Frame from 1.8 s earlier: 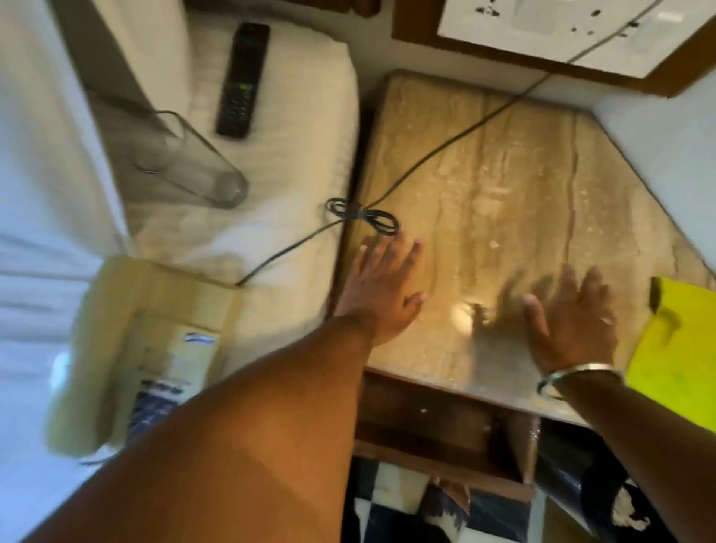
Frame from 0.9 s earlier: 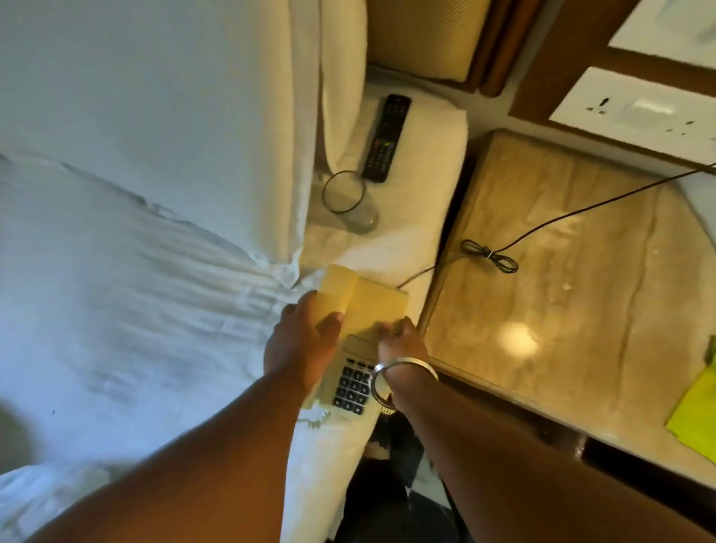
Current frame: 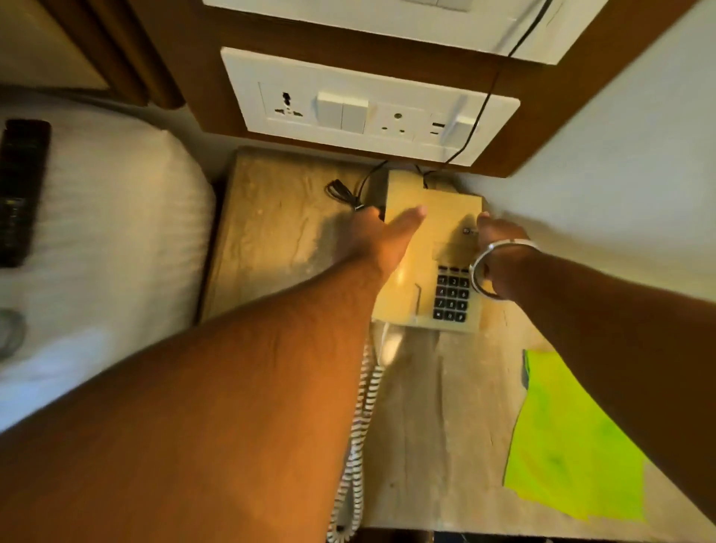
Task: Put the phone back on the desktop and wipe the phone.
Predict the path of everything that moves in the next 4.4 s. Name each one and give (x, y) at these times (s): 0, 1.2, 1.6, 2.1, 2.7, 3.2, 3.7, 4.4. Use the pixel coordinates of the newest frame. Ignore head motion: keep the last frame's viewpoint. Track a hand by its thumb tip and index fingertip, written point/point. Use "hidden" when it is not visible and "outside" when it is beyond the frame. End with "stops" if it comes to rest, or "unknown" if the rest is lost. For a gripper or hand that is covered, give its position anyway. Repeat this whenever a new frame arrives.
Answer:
yellow-green rag: (571, 442) (578, 425) (526, 299) (482, 248) (474, 220) (445, 227) (471, 284) (424, 303)
left hand: (423, 202)/(387, 215) (411, 233)/(386, 192) (427, 252)/(407, 205) (447, 267)/(406, 205) (450, 265)/(405, 210) (448, 267)/(406, 211) (444, 269)/(391, 211) (404, 339)/(378, 279)
right hand: (478, 225)/(488, 234) (539, 431)/(588, 405) (545, 302)/(545, 278) (445, 292)/(443, 266) (432, 265)/(438, 248) (438, 214)/(441, 193) (480, 330)/(466, 289) (450, 361)/(408, 320)

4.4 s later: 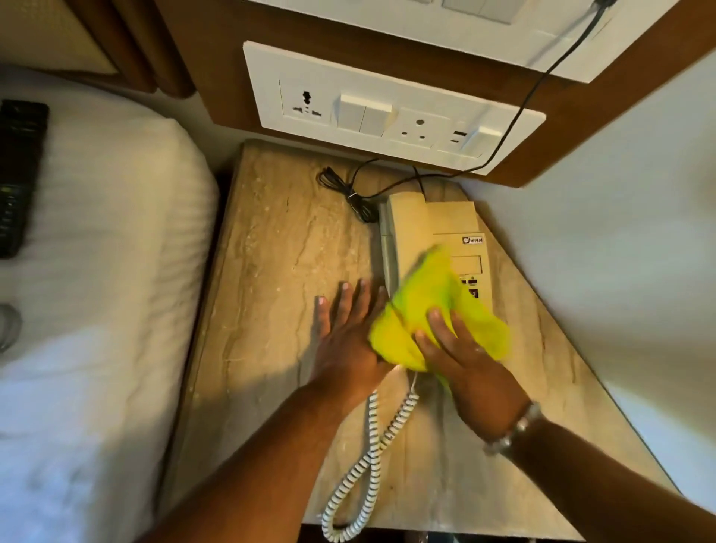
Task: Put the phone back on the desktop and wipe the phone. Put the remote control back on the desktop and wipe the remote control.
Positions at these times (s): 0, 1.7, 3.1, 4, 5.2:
yellow-green rag: (436, 313) (293, 281) (285, 196) (275, 187) (286, 184)
black remote control: (18, 177) outside (248, 211) stops
left hand: (409, 345)/(385, 283) (62, 198)/outside (274, 302)/(264, 275) (301, 274)/(263, 257) (286, 268)/(257, 253)
right hand: (453, 368)/(415, 326) (318, 279)/(294, 225) (294, 233)/(263, 194) (286, 197)/(273, 166) (300, 217)/(263, 187)

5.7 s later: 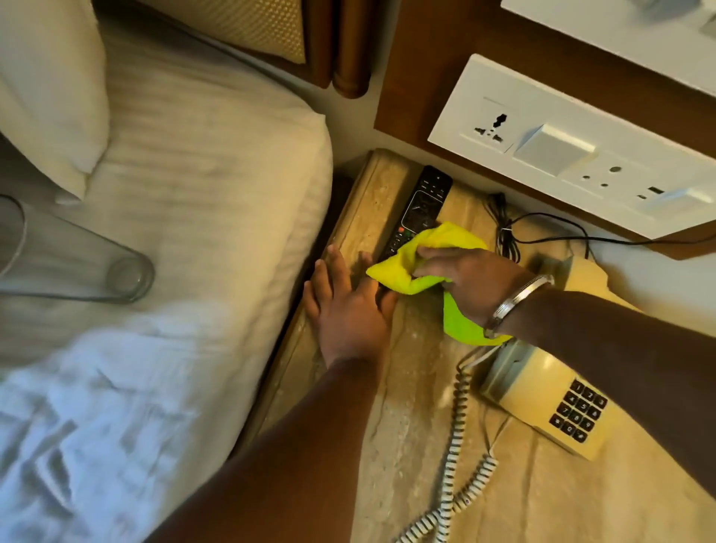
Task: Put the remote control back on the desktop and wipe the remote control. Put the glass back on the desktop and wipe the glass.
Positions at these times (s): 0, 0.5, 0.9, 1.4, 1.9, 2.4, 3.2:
yellow-green rag: (442, 263) (450, 320) (349, 286) (391, 329) (457, 299) (480, 308) (471, 292)
clear drinking glass: (67, 257) (67, 257) (93, 196) (200, 227) (421, 334) (413, 274) (409, 337)
left hand: (389, 293)/(367, 269) (236, 334)/(208, 321) (104, 218)/(22, 206) (222, 210)/(176, 198) (436, 272)/(488, 296) (439, 204)/(489, 242) (446, 270)/(457, 284)
right hand: (447, 280)/(409, 261) (468, 295)/(463, 264) (369, 267)/(368, 226) (414, 307)/(412, 262) (461, 315)/(477, 249) (494, 314)/(521, 243) (467, 321)/(502, 254)

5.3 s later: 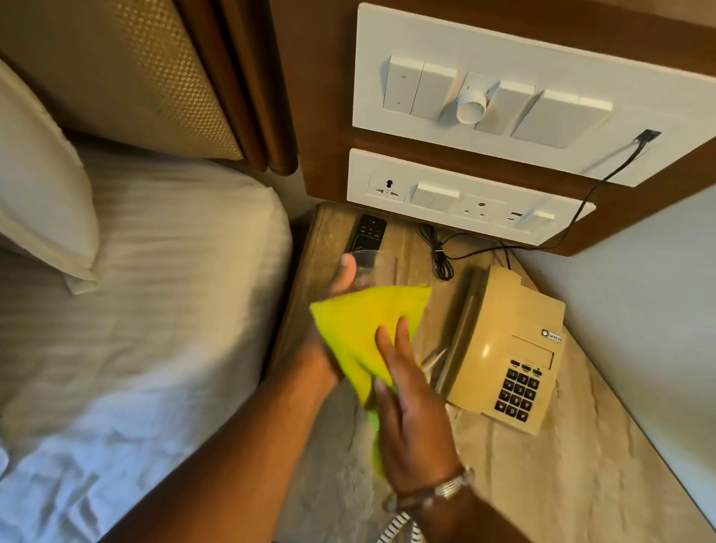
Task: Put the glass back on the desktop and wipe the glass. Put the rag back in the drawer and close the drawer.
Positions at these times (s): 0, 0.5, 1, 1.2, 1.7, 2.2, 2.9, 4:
yellow-green rag: (369, 330) (409, 313) (403, 272) (396, 359) (417, 419) (365, 408) (368, 501) outside
clear drinking glass: (375, 278) (376, 335) (386, 335) (380, 272) (413, 265) (419, 275) stops
left hand: (351, 260)/(392, 289) (380, 285)/(412, 302) (397, 295)/(423, 308) (396, 237)/(397, 251) (446, 288)/(416, 244) (379, 356)/(359, 372) (360, 523)/(389, 467) outside
right hand: (371, 371)/(381, 316) (398, 353)/(416, 305) (415, 308)/(420, 267) (405, 398)/(405, 345) (443, 456)/(442, 404) (395, 429)/(383, 387) outside/(392, 436) outside

